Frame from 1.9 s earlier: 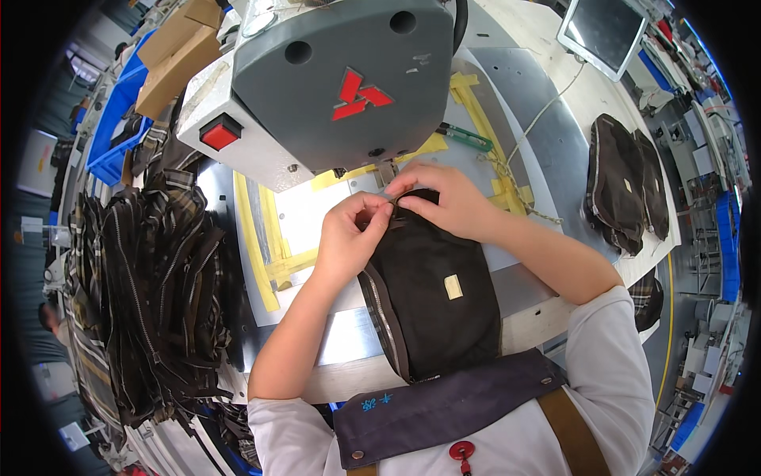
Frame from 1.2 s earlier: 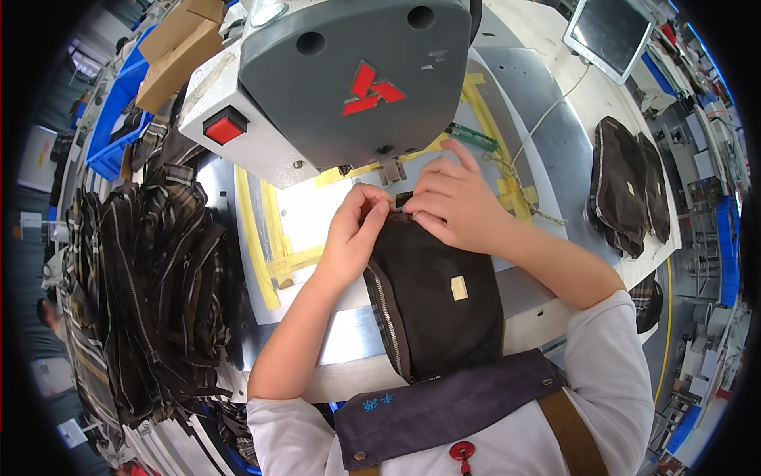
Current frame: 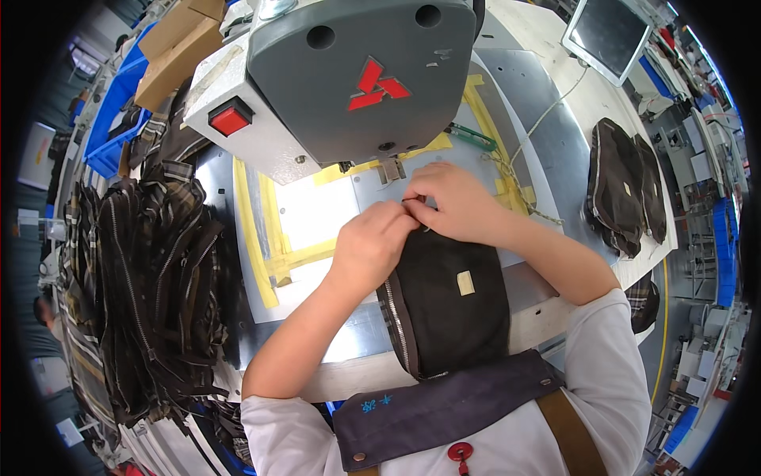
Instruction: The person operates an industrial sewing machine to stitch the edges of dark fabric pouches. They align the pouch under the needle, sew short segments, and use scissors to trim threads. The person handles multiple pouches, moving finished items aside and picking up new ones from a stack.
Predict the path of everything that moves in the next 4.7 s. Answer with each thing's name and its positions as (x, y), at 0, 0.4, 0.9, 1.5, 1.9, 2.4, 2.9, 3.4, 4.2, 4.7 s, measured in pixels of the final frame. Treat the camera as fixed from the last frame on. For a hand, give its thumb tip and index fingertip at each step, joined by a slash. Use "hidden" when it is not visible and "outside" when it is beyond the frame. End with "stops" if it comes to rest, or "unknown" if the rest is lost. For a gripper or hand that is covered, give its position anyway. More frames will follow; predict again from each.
left hand: (400, 230)/(407, 221) (389, 222)/(387, 213) (392, 220)/(387, 215) (403, 219)/(392, 217) (403, 218)/(395, 212) (401, 220)/(393, 215) (395, 223)/(391, 219) (396, 227)/(396, 217) (398, 221)/(395, 221) (399, 218)/(401, 215)
right hand: (413, 209)/(416, 204) (416, 211)/(418, 207) (410, 219)/(413, 212) (408, 211)/(411, 201) (409, 210)/(416, 200) (410, 212)/(412, 202) (417, 223)/(416, 216) (418, 223)/(417, 214) (412, 219)/(416, 208) (415, 227)/(416, 209)

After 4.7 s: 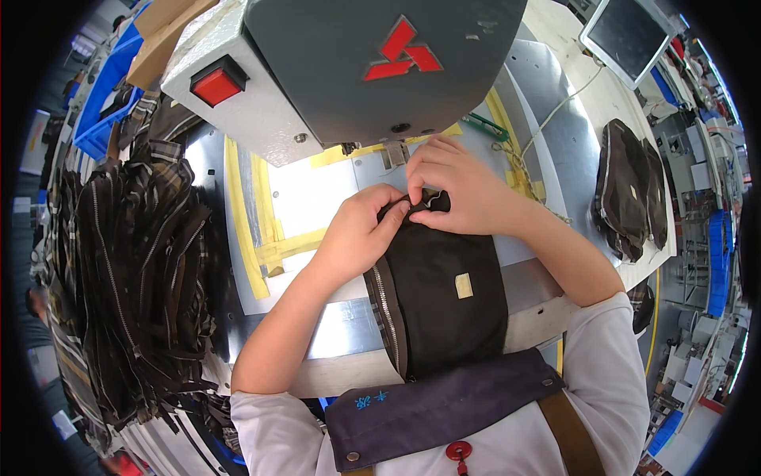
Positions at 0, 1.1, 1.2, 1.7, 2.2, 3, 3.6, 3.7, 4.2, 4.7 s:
dark zippered fabric pouch with cream label: (439, 287) (438, 284) (439, 285) (439, 286) (437, 288) (435, 284) (428, 274) (426, 269) (430, 242) (435, 250)
left hand: (402, 206)/(403, 203) (406, 212)/(402, 207) (404, 213)/(401, 204) (398, 218)/(402, 206) (399, 214)/(398, 207) (407, 211)/(398, 207) (382, 180)/(377, 181) (379, 175)/(372, 177) (376, 152)/(369, 150) (373, 182)/(396, 164)
right hand: (419, 217)/(422, 198) (418, 208)/(421, 191) (421, 214)/(423, 197) (426, 224)/(424, 215) (422, 219)/(420, 209) (411, 201)/(419, 195) (409, 175)/(418, 172) (408, 170)/(418, 165) (404, 146)/(410, 139) (404, 152)/(411, 145)

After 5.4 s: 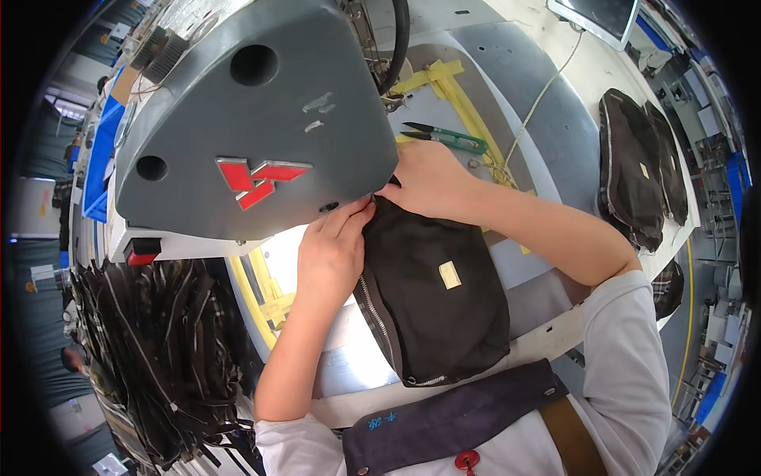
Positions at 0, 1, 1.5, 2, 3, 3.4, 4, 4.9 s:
left hand: (354, 229)/(370, 206) (385, 232)/(379, 201) (377, 238)/(372, 206) (374, 238)/(370, 208) (376, 236)/(371, 205) (372, 228)/(366, 196) (373, 236)/(368, 204) (377, 241)/(368, 209)
right hand: (374, 188)/(384, 171) (392, 179)/(391, 168) (406, 203)/(393, 187) (407, 208)/(392, 189) (408, 205)/(396, 189) (404, 195)/(389, 178) (409, 206)/(389, 183) (412, 208)/(390, 189)

